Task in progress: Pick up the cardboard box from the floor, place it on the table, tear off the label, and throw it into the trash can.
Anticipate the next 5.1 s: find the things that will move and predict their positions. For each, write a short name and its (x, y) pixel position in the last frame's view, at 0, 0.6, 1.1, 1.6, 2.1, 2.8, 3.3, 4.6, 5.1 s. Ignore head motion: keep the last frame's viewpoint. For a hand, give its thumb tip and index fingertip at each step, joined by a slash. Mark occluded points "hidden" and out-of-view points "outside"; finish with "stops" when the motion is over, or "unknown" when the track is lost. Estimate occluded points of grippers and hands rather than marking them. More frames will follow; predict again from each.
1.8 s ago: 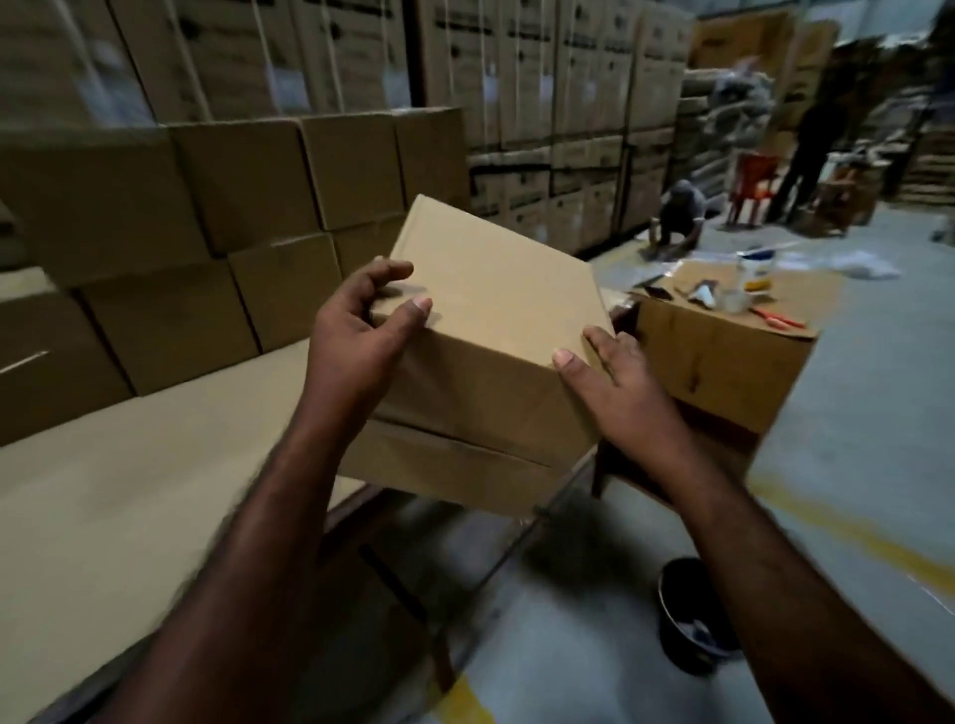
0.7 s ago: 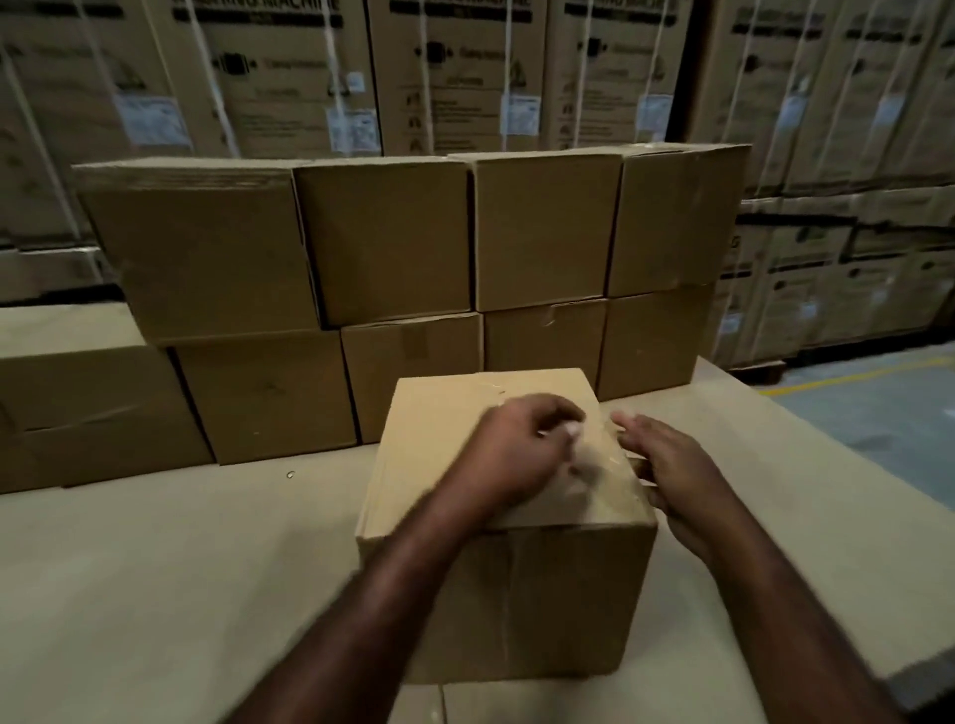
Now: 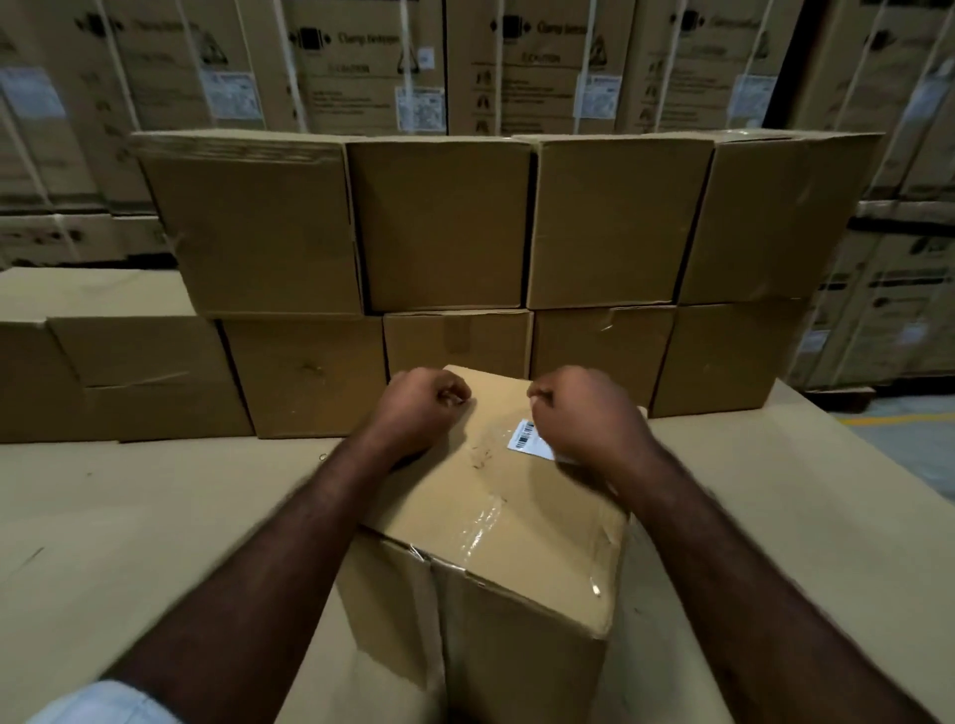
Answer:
brown cardboard box: (485, 545) (451, 566) stops
white barcode label with clear tape: (531, 440) (482, 442) (482, 442) (508, 456) (506, 455) (506, 452) (507, 450) (480, 365) (463, 370)
left hand: (459, 399)/(468, 394) (447, 396)/(467, 396) (477, 420)/(515, 414) (490, 425)/(521, 421) (497, 414)/(516, 430) (492, 413)/(500, 424) (494, 415)/(496, 425) (469, 344)/(469, 359) (459, 348)/(455, 365)
right hand: (542, 402)/(530, 407) (514, 416)/(507, 426) (570, 402)/(545, 387) (572, 406)/(547, 393) (555, 407)/(535, 401) (530, 406)/(530, 421) (532, 405)/(523, 408) (477, 500)/(505, 489) (400, 498)/(441, 453)

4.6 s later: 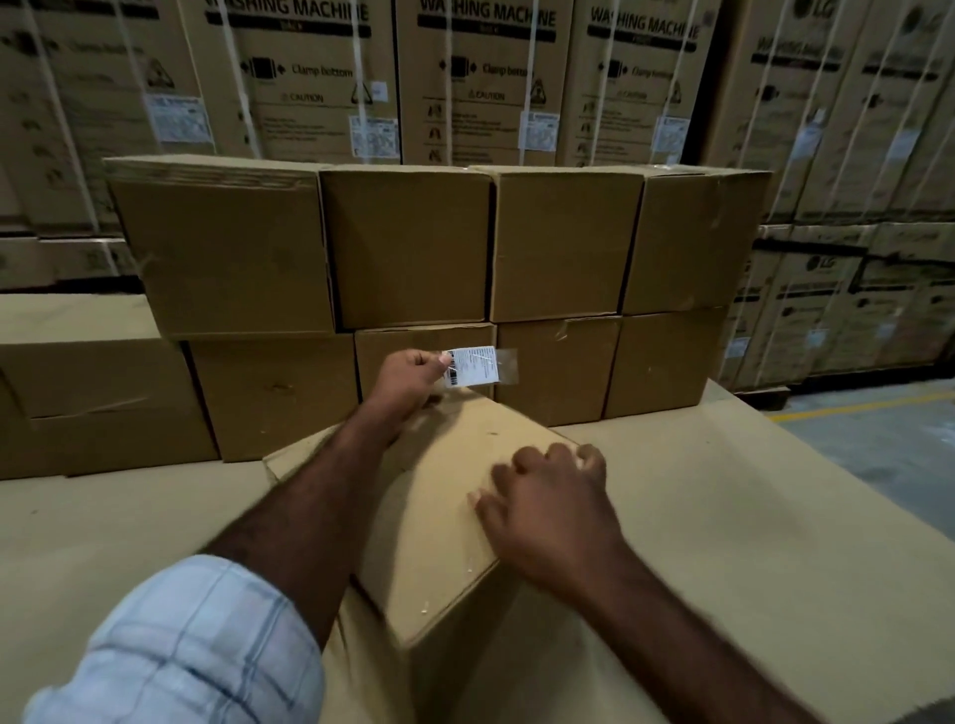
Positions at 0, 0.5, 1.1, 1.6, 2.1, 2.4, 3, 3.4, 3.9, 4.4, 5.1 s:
brown cardboard box: (455, 560) (455, 560) (455, 560) (455, 560) (455, 560) (455, 560) (455, 560) (473, 555) (359, 609) (38, 502) outside
white barcode label with clear tape: (472, 366) (458, 370) (446, 364) (441, 369) (445, 370) (449, 368) (469, 372) (458, 430) (269, 493) outside outside
left hand: (448, 354)/(448, 368) (439, 357)/(436, 374) (431, 353)/(434, 366) (432, 354)/(434, 368) (434, 355)/(433, 372) (427, 356)/(429, 370) (430, 364)/(430, 378) (389, 407)/(390, 432) (203, 479)/(219, 507) outside outside
right hand: (473, 486)/(493, 478) (404, 489)/(431, 452) (415, 493)/(440, 450) (407, 473)/(430, 439) (381, 465)/(413, 436) (419, 510)/(449, 464) (486, 492)/(491, 454) (513, 454)/(527, 434) (413, 480)/(438, 488) (188, 449)/(204, 458) outside

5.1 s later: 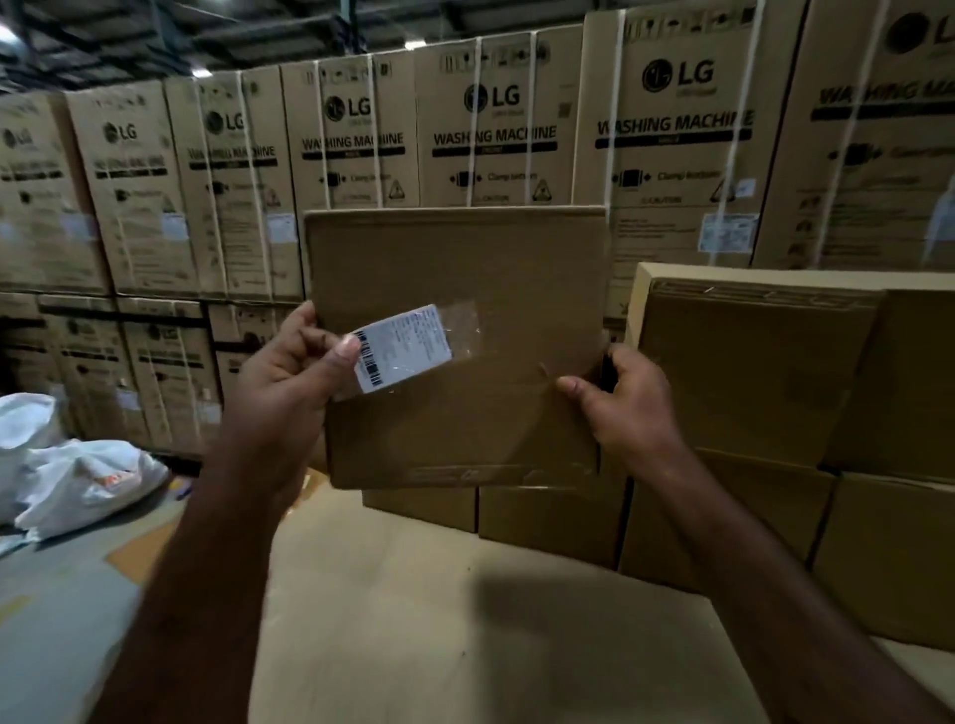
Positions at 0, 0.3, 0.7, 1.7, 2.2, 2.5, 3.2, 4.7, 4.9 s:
brown cardboard box: (460, 348) (516, 319) (534, 342) (543, 336) (533, 339) (533, 339) hidden hidden hidden
white barcode label with clear tape: (401, 348) (454, 318) (490, 346) (524, 363) (650, 450) (891, 623) hidden hidden hidden
left hand: (360, 341)/(351, 359) (416, 320)/(409, 330) (465, 349)/(456, 355) (504, 352)/(501, 355) (617, 434)/(628, 424) (843, 584)/(838, 544) unknown
right hand: (561, 377)/(575, 356) (594, 357)/(614, 338) (599, 378)/(622, 368) (608, 369)/(618, 355) (641, 435)/(642, 432) (913, 617)/(889, 601) unknown

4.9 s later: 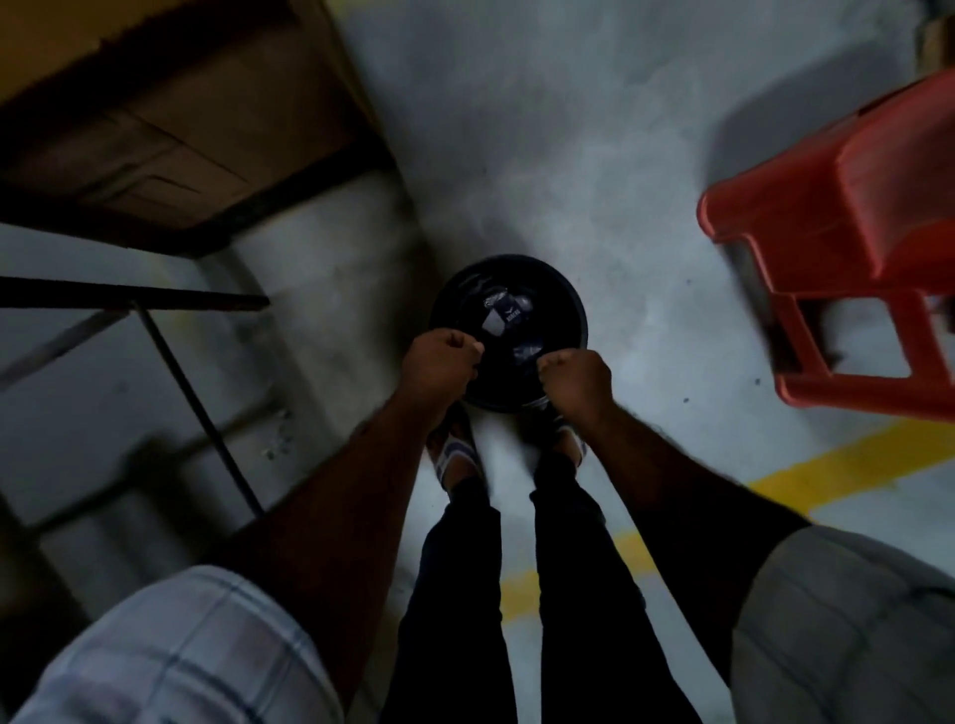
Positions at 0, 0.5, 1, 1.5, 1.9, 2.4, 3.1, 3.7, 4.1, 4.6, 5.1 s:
left hand: (476, 350)/(479, 360) (618, 372)/(607, 407) unknown
right hand: (549, 367)/(539, 376) (712, 374)/(697, 394) unknown

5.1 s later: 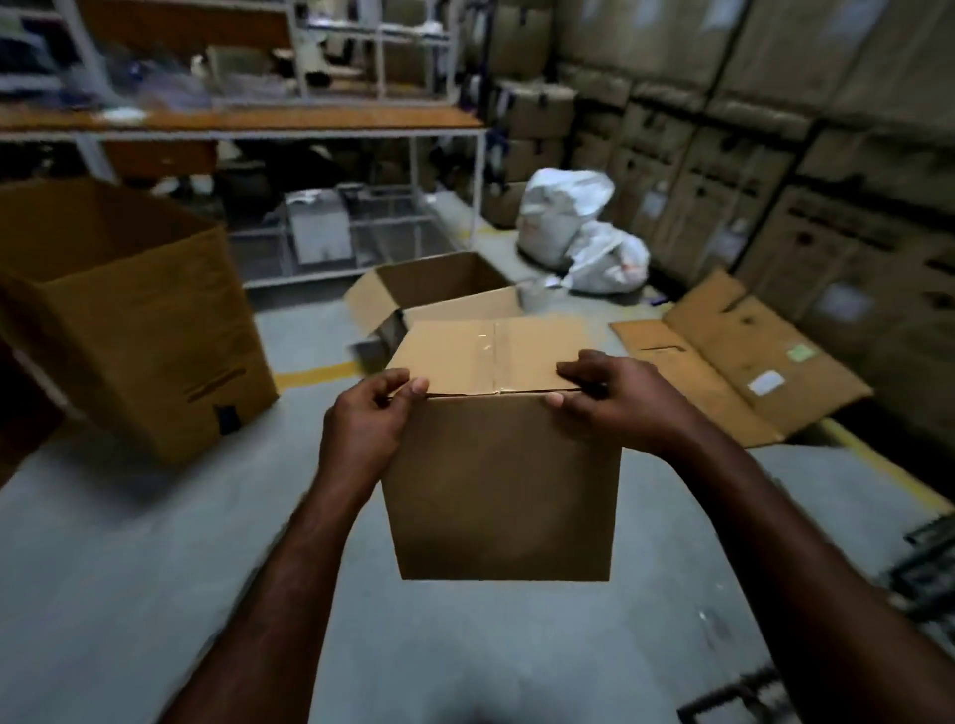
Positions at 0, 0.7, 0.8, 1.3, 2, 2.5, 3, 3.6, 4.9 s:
brown cardboard box: (503, 445) outside hidden hidden hidden hidden hidden hidden hidden
left hand: (419, 375)/(406, 365) outside unknown

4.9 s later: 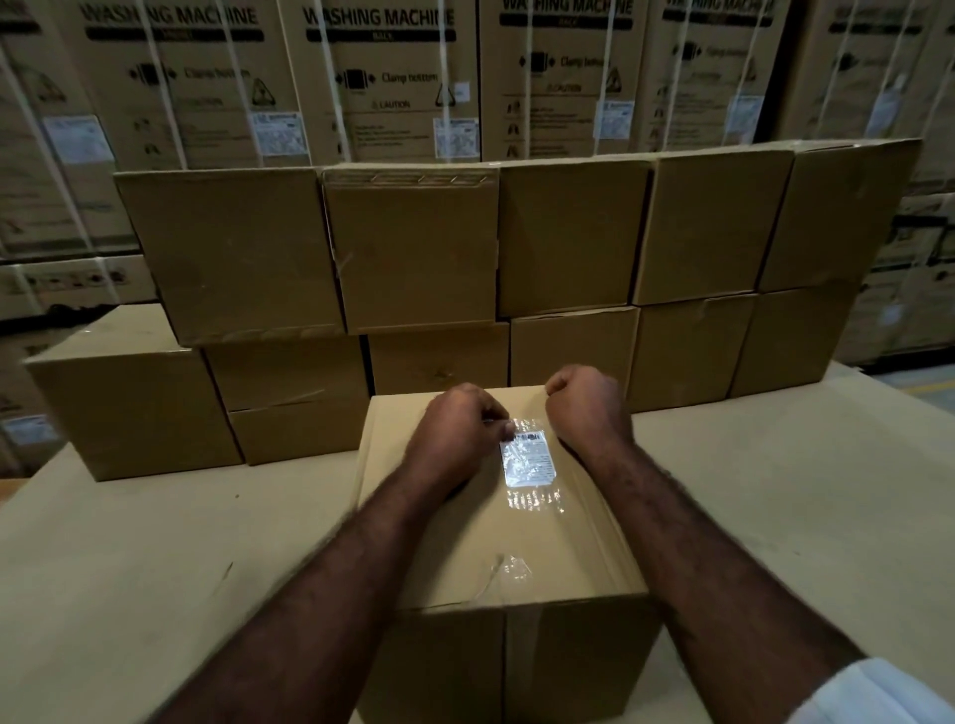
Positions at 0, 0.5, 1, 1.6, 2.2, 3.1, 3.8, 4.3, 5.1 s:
brown cardboard box: (504, 560) (504, 560) (504, 560) (504, 560) (504, 560) (504, 560) (504, 560) (504, 560) (363, 541)
white barcode label with clear tape: (527, 458) (524, 450) (523, 445) (526, 441) (522, 437) (469, 361) (461, 363) (455, 360) (248, 390)
left hand: (513, 424)/(509, 422) (501, 401)/(504, 416) (500, 388)/(505, 405) (516, 441)/(512, 401) (513, 438)/(514, 422) (463, 360)/(468, 363) (456, 363)/(460, 366) (449, 362)/(451, 366) (252, 398)/(241, 424)
right hand: (566, 395)/(546, 385) (563, 395)/(541, 383) (514, 410)/(507, 414) (525, 400)/(527, 401) (527, 463)/(529, 422) (460, 460)/(487, 433) (503, 494)/(516, 455) (500, 476)/(491, 451) (426, 429)/(449, 371)

